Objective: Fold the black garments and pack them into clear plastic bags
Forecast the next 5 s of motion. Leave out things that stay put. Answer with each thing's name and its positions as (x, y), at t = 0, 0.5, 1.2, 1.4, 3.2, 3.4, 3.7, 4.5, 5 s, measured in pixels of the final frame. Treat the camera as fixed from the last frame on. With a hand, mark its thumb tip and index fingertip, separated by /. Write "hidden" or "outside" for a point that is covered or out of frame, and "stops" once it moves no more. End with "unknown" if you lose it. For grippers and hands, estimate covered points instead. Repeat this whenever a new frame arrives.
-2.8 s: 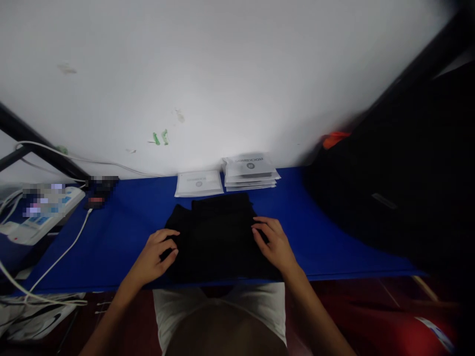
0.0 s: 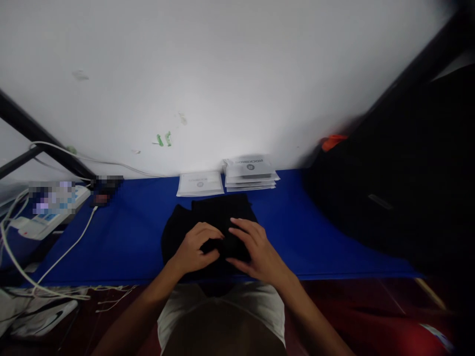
black garment: (226, 245) (244, 258) (242, 260) (242, 260) hidden hidden hidden hidden hidden
clear plastic bag with logo: (200, 183) (202, 183) (200, 184) (200, 185) (223, 227) (222, 227) (222, 227) (210, 225) (207, 232)
left hand: (217, 246)/(223, 242) (196, 193)/(197, 190) (192, 194)/(192, 195) (192, 197)/(192, 196) (213, 263)/(238, 240) (211, 258)/(231, 244) (202, 248)/(212, 247) (187, 240)/(190, 243) (197, 250)/(199, 251)
right hand: (233, 253)/(230, 231) (250, 268)/(246, 264) (247, 270)/(234, 253) (247, 271)/(234, 253) unknown

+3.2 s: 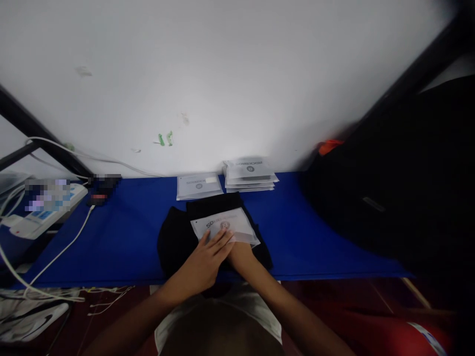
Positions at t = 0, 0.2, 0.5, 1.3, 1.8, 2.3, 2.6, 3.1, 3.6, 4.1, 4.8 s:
black garment: (186, 237) (186, 237) (186, 237) (186, 237) (186, 237) (186, 237) (186, 237) (210, 242) (212, 235) (213, 231) (200, 234)
clear plastic bag with logo: (225, 227) (224, 227) (224, 227) (212, 224) (209, 232) (240, 166) (244, 165) stops
left hand: (213, 263)/(239, 240) (212, 258)/(232, 244) (203, 248)/(213, 247) (189, 239)/(192, 242) (198, 249)/(200, 251) (201, 250)/(199, 229) (203, 249)/(200, 228) (201, 291)/(201, 247) (183, 238)/(184, 235) (194, 215)/(194, 209) (173, 221)/(171, 212)

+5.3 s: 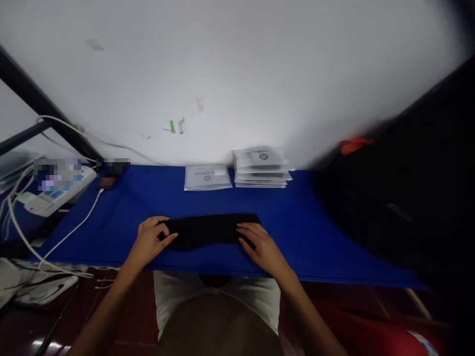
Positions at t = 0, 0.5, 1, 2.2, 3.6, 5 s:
black garment: (209, 230) (204, 223) (218, 220) (240, 246) (224, 244) hidden
clear plastic bag with logo: (207, 177) (207, 177) (207, 177) (209, 176) (213, 211) (221, 216)
left hand: (173, 232)/(167, 235) (161, 219)/(156, 215) (197, 216)/(195, 201) (212, 198)/(211, 192) (200, 244)/(223, 219) (211, 239)/(217, 243)
right hand: (242, 238)/(235, 231) (248, 239)/(241, 230) (245, 240)/(239, 232) (235, 273)/(231, 239) (243, 259)/(219, 234) (226, 224)/(221, 216)

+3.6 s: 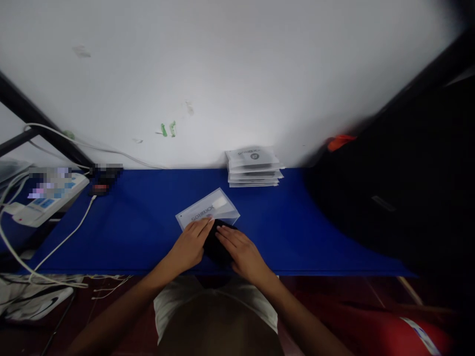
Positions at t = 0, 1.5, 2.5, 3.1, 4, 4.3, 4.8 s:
black garment: (217, 243) hidden (219, 225) hidden hidden hidden hidden
clear plastic bag with logo: (208, 212) (216, 216) (213, 221) (207, 229) (253, 153) (253, 153) (259, 151)
left hand: (196, 245)/(217, 219) (206, 240)/(213, 244) (198, 239)/(204, 241) (199, 245)/(203, 247) (194, 234)/(197, 234) (198, 237)/(200, 236) (207, 201)/(210, 192)
right hand: (239, 258)/(215, 234) (221, 224)/(217, 217) (224, 229)/(220, 228) (231, 232)/(224, 218) (259, 164)/(254, 151) (253, 169)/(254, 152) (213, 200)/(208, 193)

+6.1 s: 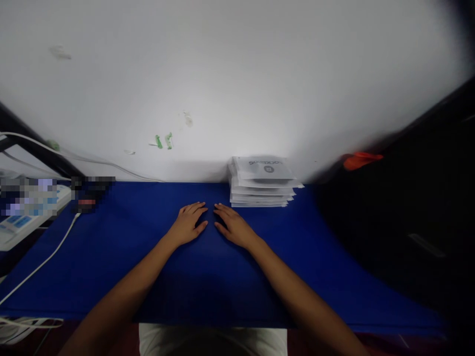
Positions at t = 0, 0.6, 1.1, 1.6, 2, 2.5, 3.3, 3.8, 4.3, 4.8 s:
clear plastic bag with logo: (265, 168) (265, 168) (265, 168) (265, 168) (265, 168) (265, 168) (262, 172) (246, 180) (199, 234) (200, 219)
left hand: (206, 222)/(209, 210) (206, 222)/(209, 210) (206, 221)/(209, 210) (206, 222)/(209, 210) (206, 222)/(208, 210) (206, 221)/(208, 210) (205, 222)/(208, 210) (197, 213)/(199, 204) (195, 211)/(197, 206) (205, 240)/(215, 213)
right hand: (216, 224)/(210, 212) (215, 224)/(210, 212) (215, 224)/(210, 212) (215, 224)/(210, 212) (215, 224)/(210, 212) (215, 224)/(211, 213) (261, 188)/(254, 171) (247, 194)/(236, 184) (194, 244)/(185, 240) (221, 231)/(210, 216)

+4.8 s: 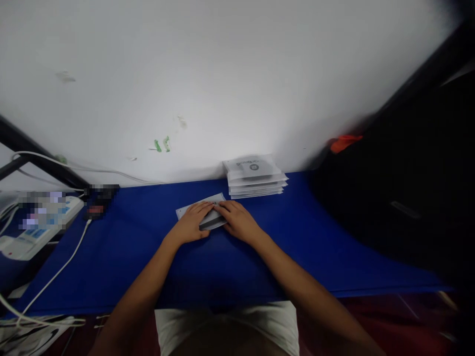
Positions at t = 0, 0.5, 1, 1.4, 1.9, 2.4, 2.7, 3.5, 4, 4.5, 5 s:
clear plastic bag with logo: (203, 213) (199, 211) (192, 212) (190, 212) (193, 212) (212, 200) (213, 200) (210, 202) (210, 202) (207, 202) (203, 203)
left hand: (210, 232)/(217, 206) (208, 220)/(212, 206) (213, 218)/(215, 215) (215, 219)/(217, 219) (211, 218)/(213, 219) (202, 213)/(204, 214) (200, 212)/(201, 213) (194, 215)/(195, 216) (182, 213)/(181, 214) (196, 213)/(194, 209) (197, 213)/(196, 213)
right hand: (224, 222)/(213, 209) (225, 214)/(220, 211) (222, 218)/(214, 216) (221, 220)/(213, 219) (229, 214)/(219, 216) (238, 201)/(233, 201) (238, 200)/(234, 201) (239, 200)/(235, 202) (241, 198)/(238, 199) (235, 203)/(231, 204) (233, 210)/(227, 209)

